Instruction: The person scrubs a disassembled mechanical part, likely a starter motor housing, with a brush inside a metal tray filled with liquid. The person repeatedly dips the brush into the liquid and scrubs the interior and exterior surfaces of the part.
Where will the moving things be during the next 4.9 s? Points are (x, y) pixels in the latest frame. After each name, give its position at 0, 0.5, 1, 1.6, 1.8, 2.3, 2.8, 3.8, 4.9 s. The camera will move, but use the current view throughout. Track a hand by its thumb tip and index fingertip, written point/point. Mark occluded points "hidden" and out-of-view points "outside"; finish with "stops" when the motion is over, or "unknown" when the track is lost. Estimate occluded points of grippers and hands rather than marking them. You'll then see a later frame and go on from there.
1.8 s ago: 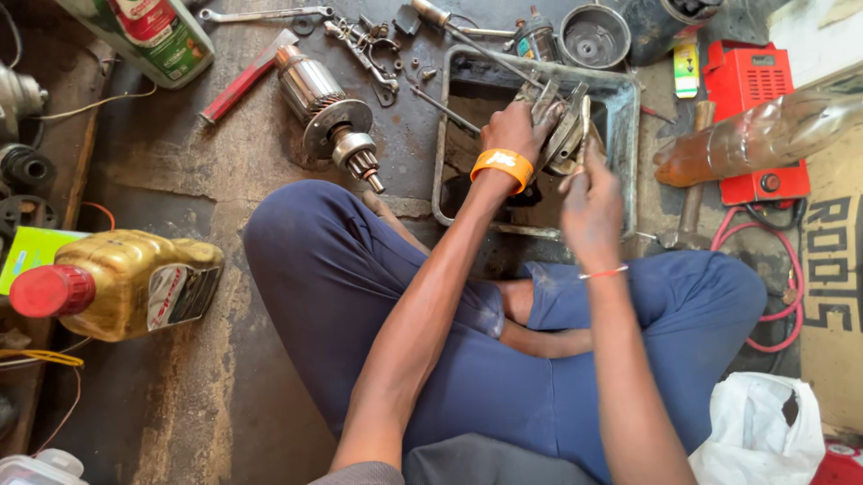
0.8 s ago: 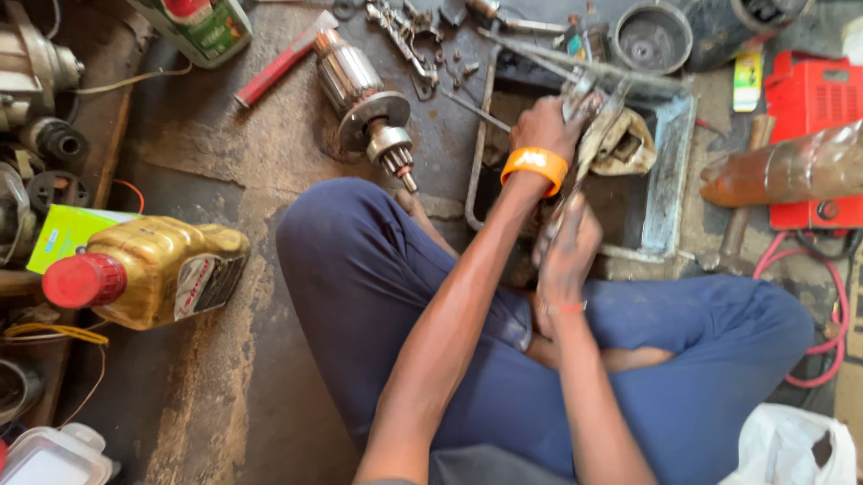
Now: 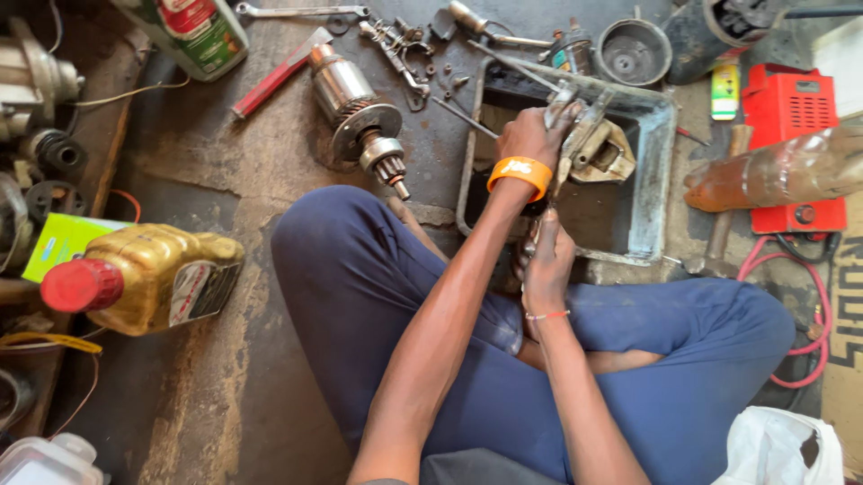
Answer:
metal starter motor housing with long bolts: (591, 139) (591, 135) (573, 154) (574, 160) (573, 159) (570, 163) (571, 157) (569, 173) (576, 155)
small cleaning brush: (558, 186) (562, 178) (617, 189) (608, 170) (596, 166) (604, 169) (616, 176) (592, 172) (604, 154)
left hand: (574, 111)/(558, 122) (576, 108)/(559, 123) (576, 132)/(559, 130) (585, 147)/(559, 138) (586, 132)/(552, 135) (588, 131)/(547, 136) (584, 122)/(547, 127) (585, 127)/(550, 129) (581, 129)/(547, 142)
right hand: (558, 206)/(540, 236) (567, 204)/(551, 237) (616, 221)/(607, 220) (611, 198)/(622, 173) (603, 201)/(608, 178) (602, 202)/(611, 184) (621, 201)/(622, 185) (600, 194)/(606, 165) (602, 197)/(611, 176)

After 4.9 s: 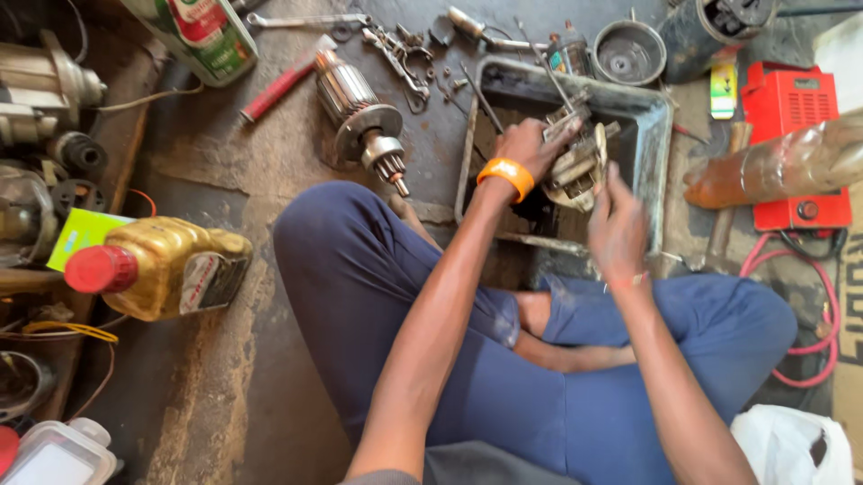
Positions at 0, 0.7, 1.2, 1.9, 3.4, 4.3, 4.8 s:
small cleaning brush: (601, 159) (581, 192) (589, 203) (600, 183) (616, 203) (619, 169) (600, 168)
left hand: (579, 136)/(546, 150) (577, 132)/(549, 150) (578, 130)/(551, 148) (571, 143)/(531, 126) (612, 160)/(570, 116) (592, 131)/(566, 120) (590, 124)/(557, 123)
right hand: (600, 201)/(609, 181) (585, 214)/(585, 190) (582, 214)/(582, 188) (600, 210)/(607, 191) (627, 226)/(623, 215) (622, 209)/(626, 189) (610, 193)/(616, 169)

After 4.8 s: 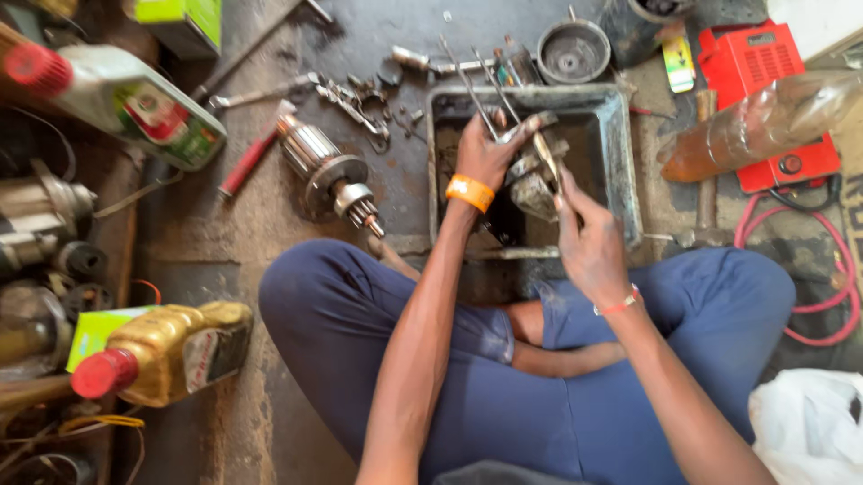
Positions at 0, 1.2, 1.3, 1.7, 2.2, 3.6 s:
metal starter motor housing with long bolts: (534, 167) (536, 153) (536, 141) (535, 142) (533, 143) (537, 150)
small cleaning brush: (550, 164) (567, 170) (566, 144) (559, 157) (588, 207) (556, 189)
left hand: (535, 122)/(506, 127) (538, 123)/(502, 135) (540, 128)/(503, 131) (543, 131)/(499, 127) (528, 128)/(490, 115) (534, 123)/(515, 147)
right hand: (564, 186)/(567, 161) (559, 187)/(574, 159) (565, 184)/(569, 176) (552, 194)/(544, 175) (597, 253)/(593, 228) (554, 202)/(559, 180)

